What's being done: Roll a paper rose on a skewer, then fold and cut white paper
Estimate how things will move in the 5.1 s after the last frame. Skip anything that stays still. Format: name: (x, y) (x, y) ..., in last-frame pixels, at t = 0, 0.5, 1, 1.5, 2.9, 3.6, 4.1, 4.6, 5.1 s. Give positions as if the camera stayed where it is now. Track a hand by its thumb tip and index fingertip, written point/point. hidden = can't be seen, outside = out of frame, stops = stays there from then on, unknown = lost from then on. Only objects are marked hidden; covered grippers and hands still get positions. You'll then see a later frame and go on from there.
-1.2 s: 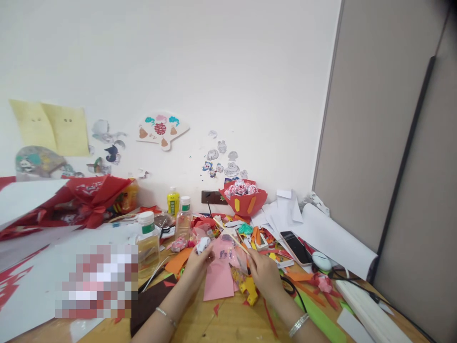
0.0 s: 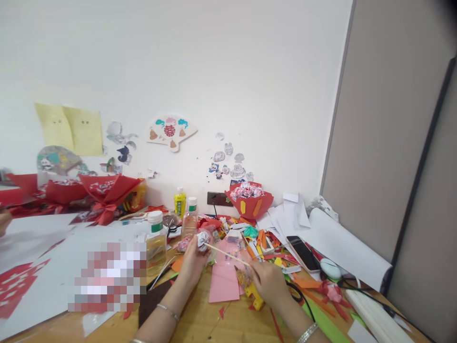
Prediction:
red and white paper rose: (204, 241) (207, 242) (208, 243) (210, 249) (221, 256) (233, 267) stops
wooden skewer: (229, 254) (233, 257) (234, 258) (234, 260) (245, 242) (229, 244) (227, 247) (230, 247) (227, 245)
left hand: (200, 234)/(202, 236) (207, 238)/(206, 239) (212, 239)/(210, 241) (215, 241)/(210, 250) (229, 264)/(223, 246) (242, 278)/(236, 259) (239, 274)/(239, 262) (239, 272)/(239, 260) (238, 272)/(242, 262)
right hand: (251, 266)/(247, 262) (253, 265)/(252, 268) (255, 264)/(253, 270) (252, 264)/(252, 268) (250, 256)/(256, 265) (244, 262)/(245, 270) (245, 267)/(244, 272) stops

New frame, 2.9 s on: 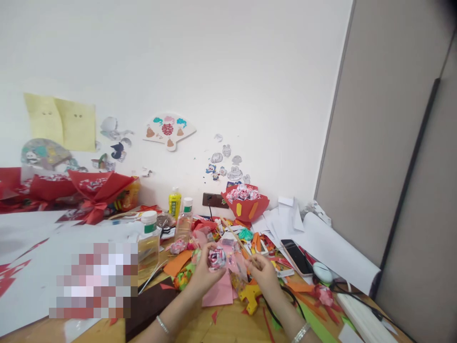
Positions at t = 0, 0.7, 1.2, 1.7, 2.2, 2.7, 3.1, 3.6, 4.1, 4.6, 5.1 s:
red and white paper rose: (216, 258) (228, 270) (230, 273) (229, 270) (230, 272) (232, 273) stops
wooden skewer: (241, 245) (225, 247) (223, 249) (226, 250) (223, 247) (225, 247) (222, 250) (226, 249) (220, 255) stops
left hand: (224, 267)/(218, 248) (237, 282)/(231, 261) (234, 277)/(235, 265) (234, 275)/(234, 263) (233, 275)/(237, 265) (230, 276)/(238, 263) (230, 280)/(240, 269) (228, 280)/(240, 263) (229, 281)/(242, 264) (231, 281)/(241, 263) (231, 281)/(236, 259)
right hand: (246, 259)/(251, 268) (239, 266)/(240, 273) (240, 270)/(239, 275) (240, 269)/(241, 273) (241, 269)/(239, 275) (242, 268)/(239, 270) (240, 269)/(240, 273) (238, 268)/(242, 273) (242, 269)/(240, 272) stops

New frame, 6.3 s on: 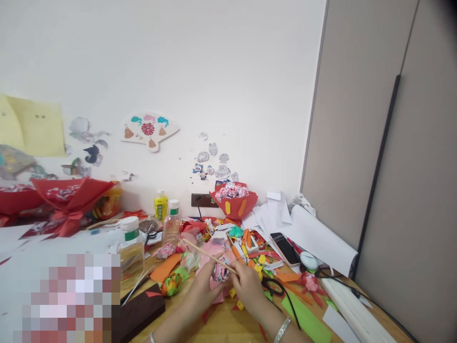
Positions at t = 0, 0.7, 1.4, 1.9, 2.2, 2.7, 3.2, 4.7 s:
wooden skewer: (210, 255) (206, 264) (208, 265) (210, 257) (210, 256) (208, 263) (209, 267) (223, 248)
left hand: (223, 280)/(225, 254) (221, 283)/(226, 257) (224, 285)/(228, 260) (224, 282)/(230, 261) (227, 279)/(228, 257) (222, 280)/(226, 260) (221, 291)/(231, 262) (231, 290)/(230, 266)

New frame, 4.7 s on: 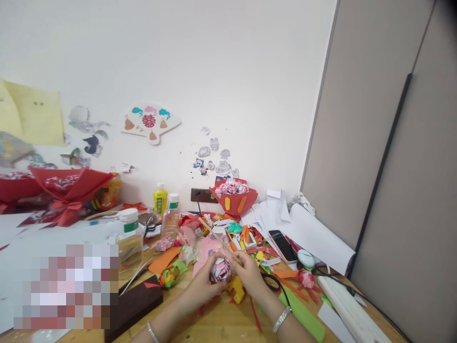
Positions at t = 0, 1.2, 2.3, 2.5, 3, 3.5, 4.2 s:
wooden skewer: (221, 243) (215, 246) (211, 248) (212, 245) (221, 235) (217, 241) (216, 242)
left hand: (228, 284)/(228, 261) (225, 283)/(226, 257) (221, 278)/(227, 260) (220, 278)/(227, 257) (220, 277)/(223, 251) (222, 281)/(224, 253) (221, 280)/(224, 254)

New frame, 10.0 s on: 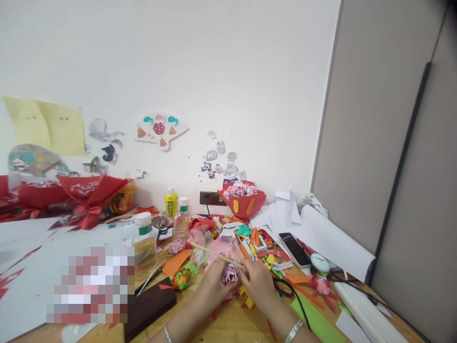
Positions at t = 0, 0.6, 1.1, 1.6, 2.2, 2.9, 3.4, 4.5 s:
red and white paper rose: (229, 274) (230, 276) (231, 276) (232, 271) (235, 265) (227, 268) (228, 269) (229, 273)
wooden skewer: (217, 254) (217, 256) (216, 257) (220, 251) (226, 248) (222, 246) (222, 244) (222, 250)
left hand: (234, 281)/(237, 266) (232, 285)/(237, 270) (231, 265)/(236, 268) (218, 253)/(222, 262) (202, 245)/(206, 250) (236, 276)/(231, 254) (234, 275)/(230, 254) (233, 277)/(236, 263)

